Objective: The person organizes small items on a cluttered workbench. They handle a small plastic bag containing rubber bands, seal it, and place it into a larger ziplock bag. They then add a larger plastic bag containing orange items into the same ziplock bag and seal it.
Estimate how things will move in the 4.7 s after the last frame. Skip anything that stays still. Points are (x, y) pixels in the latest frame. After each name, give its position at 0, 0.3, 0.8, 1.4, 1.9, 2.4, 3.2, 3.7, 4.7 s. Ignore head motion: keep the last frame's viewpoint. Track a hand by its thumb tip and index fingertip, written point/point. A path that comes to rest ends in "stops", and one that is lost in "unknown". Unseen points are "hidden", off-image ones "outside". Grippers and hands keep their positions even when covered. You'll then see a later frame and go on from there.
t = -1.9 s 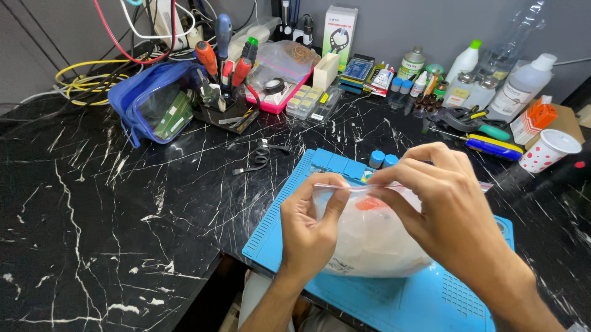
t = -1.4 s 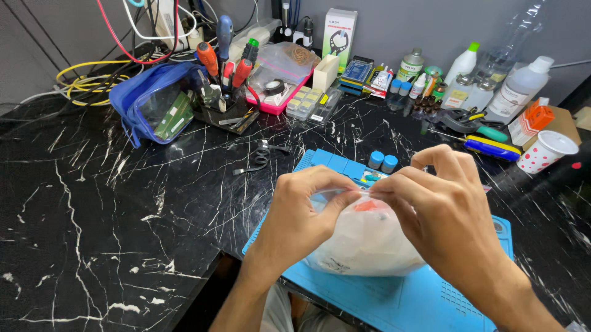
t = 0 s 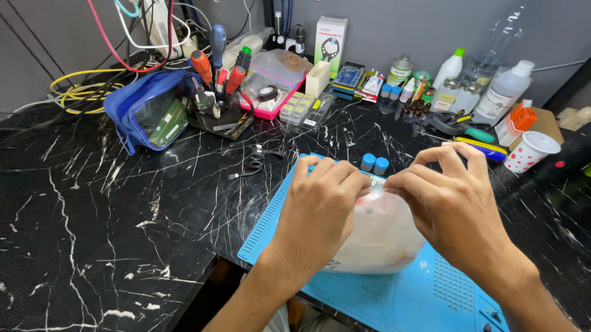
large clear ziplock bag with contents: (371, 228) (374, 228) (378, 228) (379, 228) (378, 229) (373, 230) (371, 228) (377, 229) (389, 228)
left hand: (349, 194)/(366, 195) (342, 200)/(365, 188) (383, 193)/(390, 185) (375, 191)/(387, 192) (416, 204)/(422, 183) (419, 198)/(431, 200) (397, 201)/(419, 200) (382, 200)/(404, 201) (380, 200)/(400, 199)
right hand: (401, 187)/(389, 188) (398, 187)/(392, 187) (414, 183)/(405, 187) (442, 204)/(441, 193) (450, 203)/(446, 199) (441, 205)/(441, 197) (429, 201)/(433, 196) (435, 199)/(435, 196) (424, 200)/(422, 197)

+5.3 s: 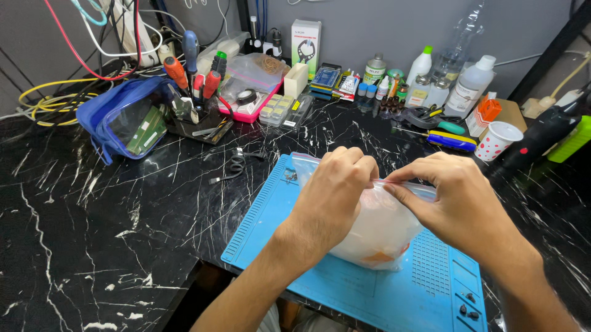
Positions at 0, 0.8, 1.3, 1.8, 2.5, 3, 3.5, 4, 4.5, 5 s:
large clear ziplock bag with contents: (367, 219) (369, 218) (364, 214) (368, 211) (368, 213) (364, 213) (358, 213) (355, 214) (346, 212) (337, 208)
left hand: (343, 189)/(370, 185) (346, 189)/(373, 184) (330, 181)/(351, 178) (327, 182)/(351, 179) (323, 172)/(339, 173) (296, 184)/(322, 170) (321, 168)/(328, 176) (322, 180)/(341, 178) (340, 180)/(357, 183) (346, 177)/(355, 171)
right hand: (388, 191)/(387, 185) (384, 192)/(385, 185) (389, 183)/(387, 186) (373, 175)/(374, 177) (363, 172)/(359, 175) (346, 179)/(344, 172) (348, 183)/(355, 179) (363, 179)/(366, 178) (367, 177)/(375, 179) (376, 176)/(377, 177)

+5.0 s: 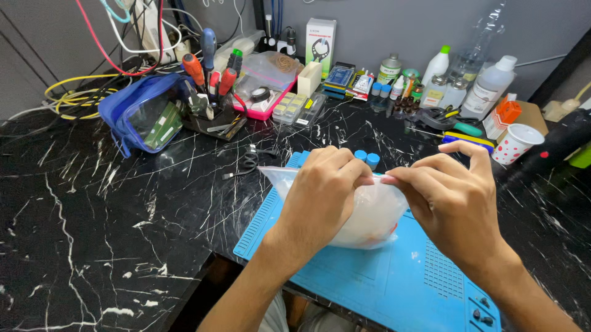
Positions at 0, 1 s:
large clear ziplock bag with contents: (349, 207) (222, 201)
left hand: (360, 176)/(369, 170) (207, 243)/(147, 177)
right hand: (390, 176)/(391, 177) (270, 187)/(287, 186)

